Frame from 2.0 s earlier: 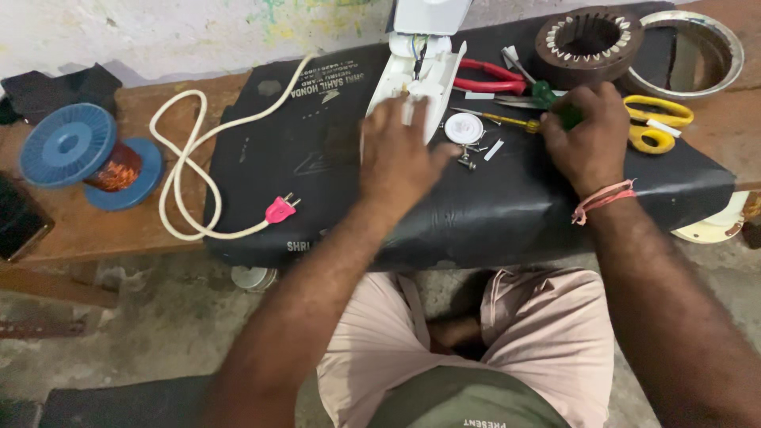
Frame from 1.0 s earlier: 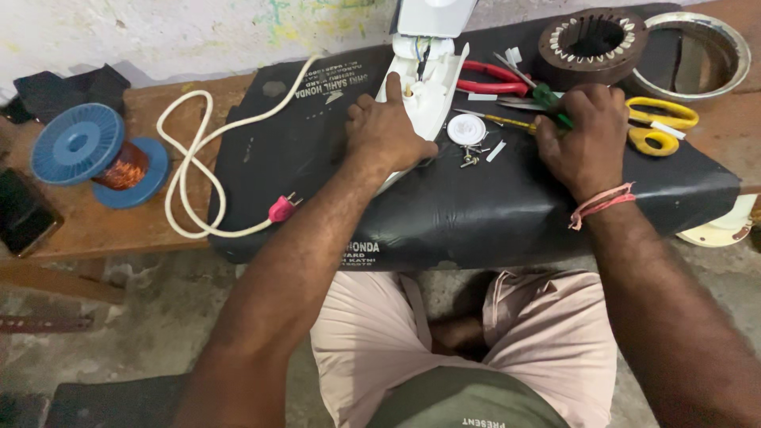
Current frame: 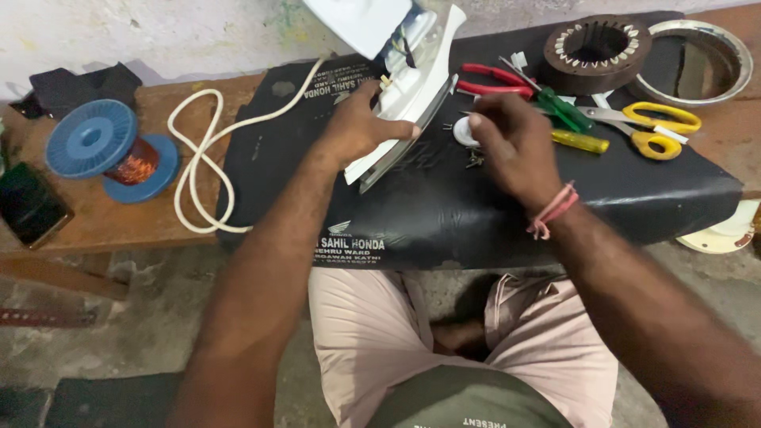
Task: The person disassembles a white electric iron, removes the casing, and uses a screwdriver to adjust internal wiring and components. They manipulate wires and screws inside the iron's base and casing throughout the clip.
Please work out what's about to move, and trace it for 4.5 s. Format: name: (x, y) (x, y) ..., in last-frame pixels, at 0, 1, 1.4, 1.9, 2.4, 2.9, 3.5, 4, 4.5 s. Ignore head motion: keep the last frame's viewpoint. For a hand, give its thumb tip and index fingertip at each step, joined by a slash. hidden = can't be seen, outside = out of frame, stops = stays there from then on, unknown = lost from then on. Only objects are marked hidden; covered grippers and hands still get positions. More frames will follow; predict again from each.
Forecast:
white plastic iron casing: (410, 101) (391, 98) (393, 94) (400, 97) (398, 96) (405, 96) (394, 96) (383, 90) (393, 99)
blue and white iron top with handle: (363, 21) (327, 56) (327, 56) (327, 56) (327, 56) (314, 30) (318, 53) stops
metal iron soleplate with wiring: (408, 140) (382, 139) (386, 136) (391, 138) (391, 140) (396, 159) (388, 149) (386, 130) (391, 139)
left hand: (411, 135)/(382, 87) (386, 111)/(387, 93) (406, 108)/(398, 76) (406, 124)/(404, 89) (409, 114)/(403, 88) (416, 135)/(397, 75) (397, 124)/(391, 79) (388, 105)/(383, 73) (405, 111)/(373, 67)
right hand: (472, 124)/(478, 112) (414, 86)/(417, 72) (419, 92)/(427, 76) (427, 97)/(431, 78) (429, 96)/(428, 80) (435, 99)/(417, 66) (409, 107)/(423, 65) (411, 104)/(423, 65) (419, 92)/(424, 70)

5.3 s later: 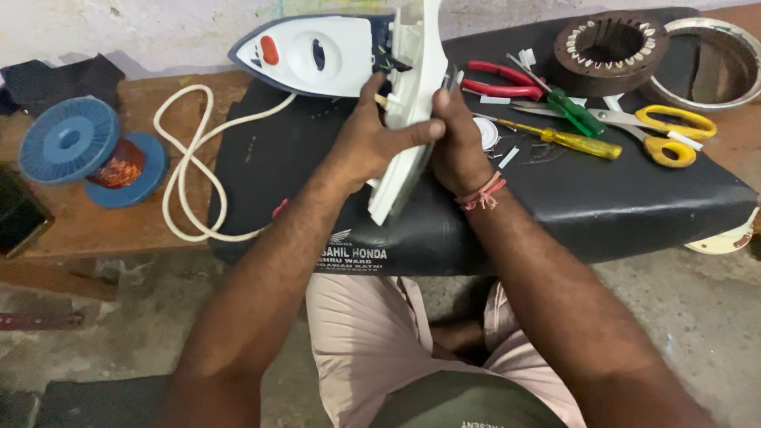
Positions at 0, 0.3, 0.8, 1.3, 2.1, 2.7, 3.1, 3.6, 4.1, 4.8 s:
white plastic iron casing: (411, 107) (417, 113) (416, 110) (417, 107) (415, 110) (412, 114) (414, 115) (416, 111) (420, 112) (427, 113)
blue and white iron top with handle: (312, 55) (337, 57) (331, 77) (319, 119) (324, 136) (339, 136) (342, 137) (339, 138) (337, 144) (340, 152)
metal iron soleplate with wiring: (422, 160) (434, 152) (433, 152) (433, 149) (431, 150) (425, 153) (427, 151) (432, 150) (437, 151) (455, 158)
left hand: (437, 131)/(378, 76) (377, 50)/(342, 27) (385, 77)/(366, 4) (381, 75)/(337, 20) (376, 63)/(356, 39) (368, 44)/(375, 26) (393, 82)/(397, 62) (399, 75)/(392, 62) (405, 78)/(398, 71) (405, 81)/(391, 58)
right hand: (441, 94)/(412, 70) (437, 105)/(409, 81) (433, 103)/(407, 81) (433, 103)/(414, 82) (436, 102)/(418, 75) (433, 96)/(417, 74) (439, 96)/(424, 66) (442, 97)/(415, 65) (447, 96)/(407, 82) (463, 114)/(418, 76)

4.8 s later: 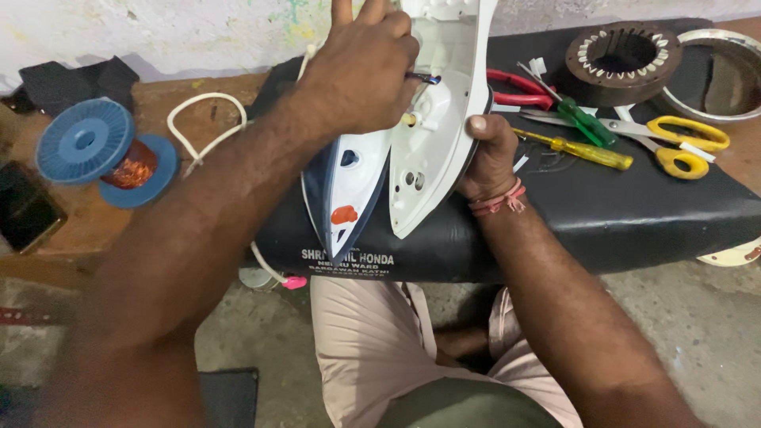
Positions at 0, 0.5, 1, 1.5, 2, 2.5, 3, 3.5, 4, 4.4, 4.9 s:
white plastic iron casing: (438, 119) (423, 121) (418, 124) (422, 126) (409, 129) (385, 124) (387, 123) (364, 100) (360, 96) (354, 94) (354, 94)
blue and white iron top with handle: (350, 157) (352, 153) (348, 155) (356, 160) (356, 160) (350, 161) (340, 188) (251, 147) (261, 105) (344, 51) (344, 51)
metal iron soleplate with wiring: (465, 164) (446, 158) (444, 160) (439, 164) (424, 157) (418, 156) (425, 151) (420, 162) (411, 160) (416, 165) (422, 168)
left hand: (415, 86)/(402, 63) (405, 80)/(401, 67) (401, 83)/(406, 71) (442, 14)/(417, 8) (435, 41)/(419, 29) (412, 34)/(395, 32) (392, 96)/(338, 6) (327, 89)/(338, 59) (340, 85)/(347, 52) (406, 167)/(376, 128) (417, 169)/(398, 117)
right hand: (474, 121)/(429, 81) (451, 109)/(415, 72) (453, 103)/(415, 93) (450, 108)/(426, 81) (438, 107)/(428, 89) (437, 111)/(431, 89) (454, 101)/(431, 85) (455, 98)/(422, 90) (437, 106)/(443, 100) (437, 104)/(437, 103) (467, 50)/(470, 44)

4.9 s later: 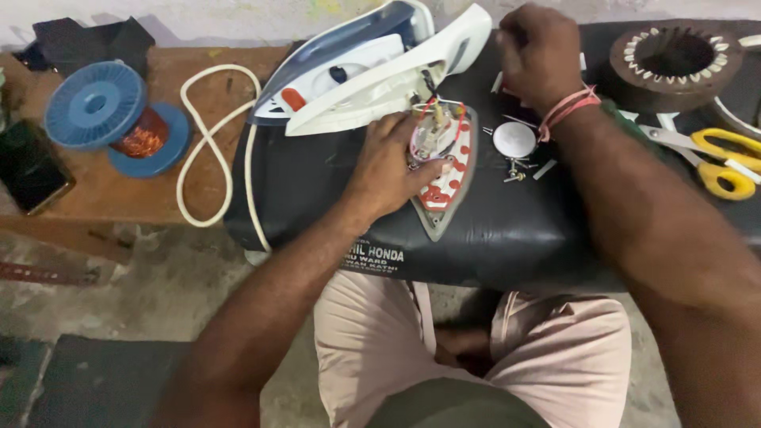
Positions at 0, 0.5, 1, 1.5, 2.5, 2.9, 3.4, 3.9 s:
white plastic iron casing: (390, 81) (412, 61) (405, 65) (403, 67) (406, 68) (406, 68) (408, 59) (413, 58)
metal iron soleplate with wiring: (442, 164) (440, 157) (437, 150) (435, 152) (435, 152) (448, 140) (435, 136) (410, 129)
left hand: (439, 167)/(423, 110) (424, 154)/(421, 107) (424, 188)/(387, 129) (374, 144)/(377, 134) (498, 113)/(491, 104) (475, 193)/(424, 113) (436, 191)/(405, 108) (388, 176)/(388, 96)
right hand: (503, 40)/(507, 34) (496, 66)/(506, 17) (492, 61)/(496, 29) (492, 65)/(491, 35) (509, 102)/(503, 102) (509, 124)/(501, 107) (508, 67)/(516, 33) (499, 76)/(490, 55)

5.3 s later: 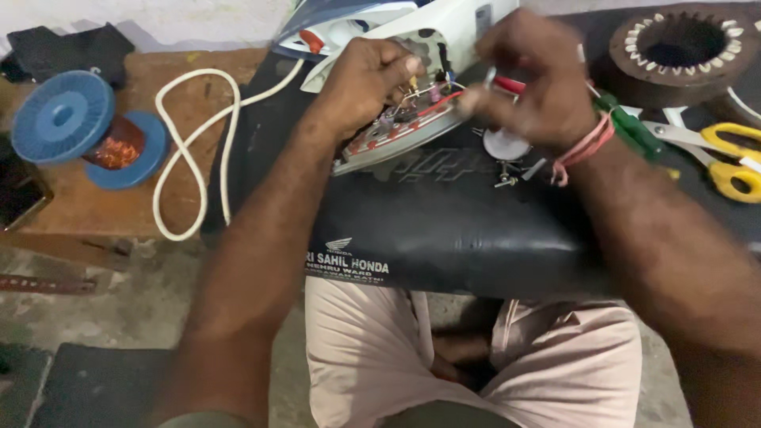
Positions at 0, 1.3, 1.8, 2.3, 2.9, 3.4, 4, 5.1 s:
right hand: (457, 101)/(486, 56) (450, 131)/(448, 94) (445, 129)/(449, 95) (445, 127)/(447, 94) (451, 130)/(445, 93) (447, 129)/(445, 92) stops

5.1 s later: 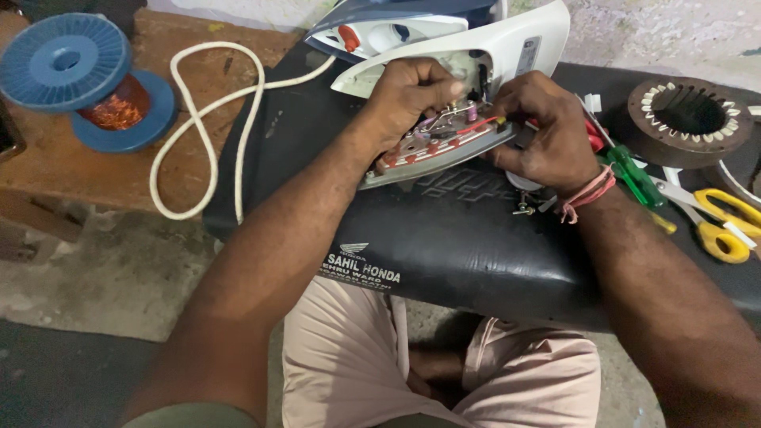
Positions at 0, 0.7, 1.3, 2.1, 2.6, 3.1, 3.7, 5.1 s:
yellow-handled screwdriver: (660, 221) (660, 221) (660, 221) (660, 221) (660, 221) (641, 218) (755, 176) (592, 227)
left hand: (462, 89)/(454, 94) (461, 91)/(454, 89) (455, 88)/(459, 91) (455, 89)/(460, 95) (458, 88)/(463, 98) (458, 86)/(465, 99) stops
right hand: (485, 153)/(498, 119) (485, 152)/(498, 117) (486, 154)/(495, 118) (488, 160)/(501, 118) (627, 122)/(642, 122) (607, 218)/(627, 202) (698, 157)/(727, 147) (493, 161)/(509, 151)

